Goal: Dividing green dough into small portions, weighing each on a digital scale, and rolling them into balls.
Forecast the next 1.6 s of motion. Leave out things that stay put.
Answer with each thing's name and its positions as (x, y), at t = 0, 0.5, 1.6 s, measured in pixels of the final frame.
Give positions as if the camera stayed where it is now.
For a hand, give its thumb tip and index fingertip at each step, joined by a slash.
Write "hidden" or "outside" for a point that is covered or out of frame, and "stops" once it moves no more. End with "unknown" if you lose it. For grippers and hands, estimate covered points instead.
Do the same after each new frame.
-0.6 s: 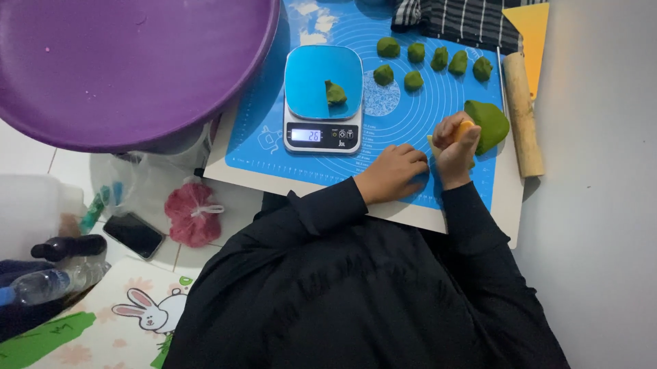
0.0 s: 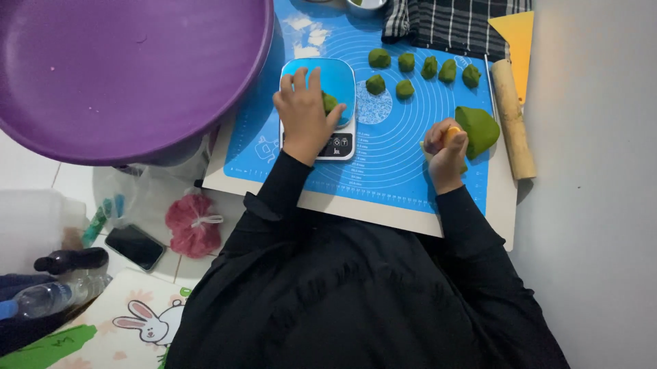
small green dough portion: (328, 103) (339, 97) (431, 96)
left hand: (344, 105)/(317, 71) (349, 100)/(338, 76) (412, 97)/(442, 64)

